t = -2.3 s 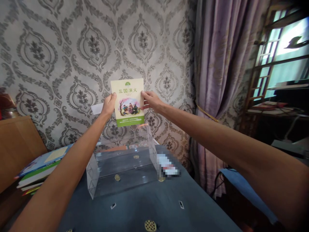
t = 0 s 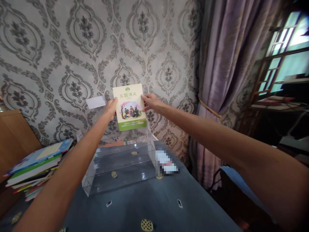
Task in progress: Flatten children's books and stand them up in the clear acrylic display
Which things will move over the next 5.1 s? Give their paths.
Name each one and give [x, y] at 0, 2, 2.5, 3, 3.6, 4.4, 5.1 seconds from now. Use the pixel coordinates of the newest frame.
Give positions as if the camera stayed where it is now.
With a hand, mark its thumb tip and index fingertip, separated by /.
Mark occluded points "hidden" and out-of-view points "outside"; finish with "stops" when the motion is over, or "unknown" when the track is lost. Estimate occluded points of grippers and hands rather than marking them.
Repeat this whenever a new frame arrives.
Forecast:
right hand: [139, 94]/[140, 100] [140, 109]/[144, 113] [141, 109]/[146, 113] [141, 113]/[145, 117] [143, 113]/[146, 114] [142, 118]/[145, 117] [139, 112]/[144, 114]

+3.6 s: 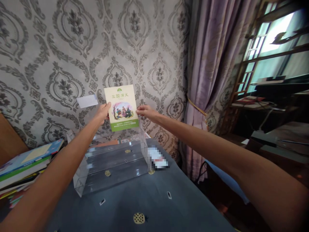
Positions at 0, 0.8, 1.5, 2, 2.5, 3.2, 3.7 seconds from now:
right hand: [135, 112]/[138, 113] [134, 117]/[137, 116] [132, 111]/[136, 113] [131, 113]/[137, 115] [132, 121]/[135, 119] [132, 114]/[136, 118] [132, 112]/[136, 115]

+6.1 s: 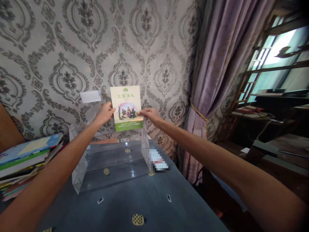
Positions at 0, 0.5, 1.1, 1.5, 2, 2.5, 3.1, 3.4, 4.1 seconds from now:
left hand: [115, 110]/[115, 109] [115, 110]/[114, 109] [115, 113]/[115, 113] [115, 112]/[114, 112] [114, 113]/[114, 112] [115, 112]/[116, 113] [111, 110]/[113, 111] [100, 123]/[104, 121] [64, 181]/[75, 173]
right hand: [140, 112]/[138, 116] [140, 113]/[138, 117] [139, 114]/[138, 116] [141, 113]/[139, 115] [141, 112]/[140, 114] [142, 112]/[141, 114] [143, 112]/[141, 114] [141, 128]/[138, 129] [116, 201]/[112, 201]

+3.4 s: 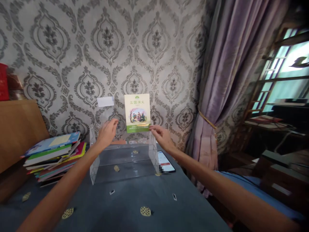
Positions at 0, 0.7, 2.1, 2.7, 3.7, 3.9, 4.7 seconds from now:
blue children's book with pale yellow text panel: [55, 143] [55, 143] [52, 144] [41, 207] outside outside outside
left hand: [116, 124]/[119, 123] [87, 169]/[95, 164] [69, 142]/[63, 145] outside/[35, 226] outside outside [117, 226]/[116, 202]
right hand: [150, 131]/[148, 131] [127, 191]/[123, 192] [124, 202]/[118, 201] [122, 204]/[117, 204] outside outside [151, 226]/[143, 212]

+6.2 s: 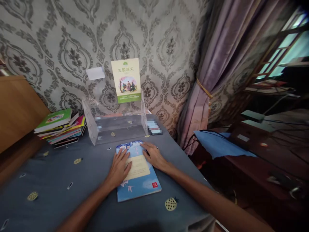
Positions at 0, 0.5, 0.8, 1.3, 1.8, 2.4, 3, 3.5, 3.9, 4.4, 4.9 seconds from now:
left hand: [129, 162]/[130, 153] [118, 152]/[120, 145] [118, 152]/[119, 144] [119, 152]/[121, 147] [120, 152]/[122, 147] [138, 146]/[143, 143] [138, 147]/[143, 143] [139, 148]/[144, 144] [140, 148]/[145, 145] [140, 150]/[146, 148] [141, 154]/[148, 151]
right hand: [144, 151]/[140, 145] [122, 154]/[117, 151] [120, 153]/[116, 150] [129, 151]/[125, 146] [140, 149]/[136, 144] [144, 147]/[141, 143] [145, 149]/[140, 143] [146, 152]/[141, 146] [147, 156]/[142, 149] [149, 161]/[144, 154] [150, 165]/[145, 158]

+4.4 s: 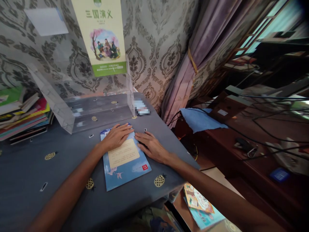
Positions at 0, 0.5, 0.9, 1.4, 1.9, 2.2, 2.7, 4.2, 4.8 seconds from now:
left hand: [128, 134]/[134, 131] [129, 138]/[136, 134] [133, 143]/[138, 138] [136, 148]/[140, 144] [133, 154]/[141, 149] [135, 156]/[142, 151] [136, 161]/[143, 156] [132, 190]/[143, 175] [134, 194]/[140, 178]
right hand: [138, 145]/[132, 138] [139, 148]/[133, 141] [141, 151]/[134, 144] [143, 156]/[135, 149] [146, 167]/[137, 156] [148, 170]/[139, 160] [150, 174]/[141, 166] [154, 182]/[144, 174] [149, 187]/[137, 176]

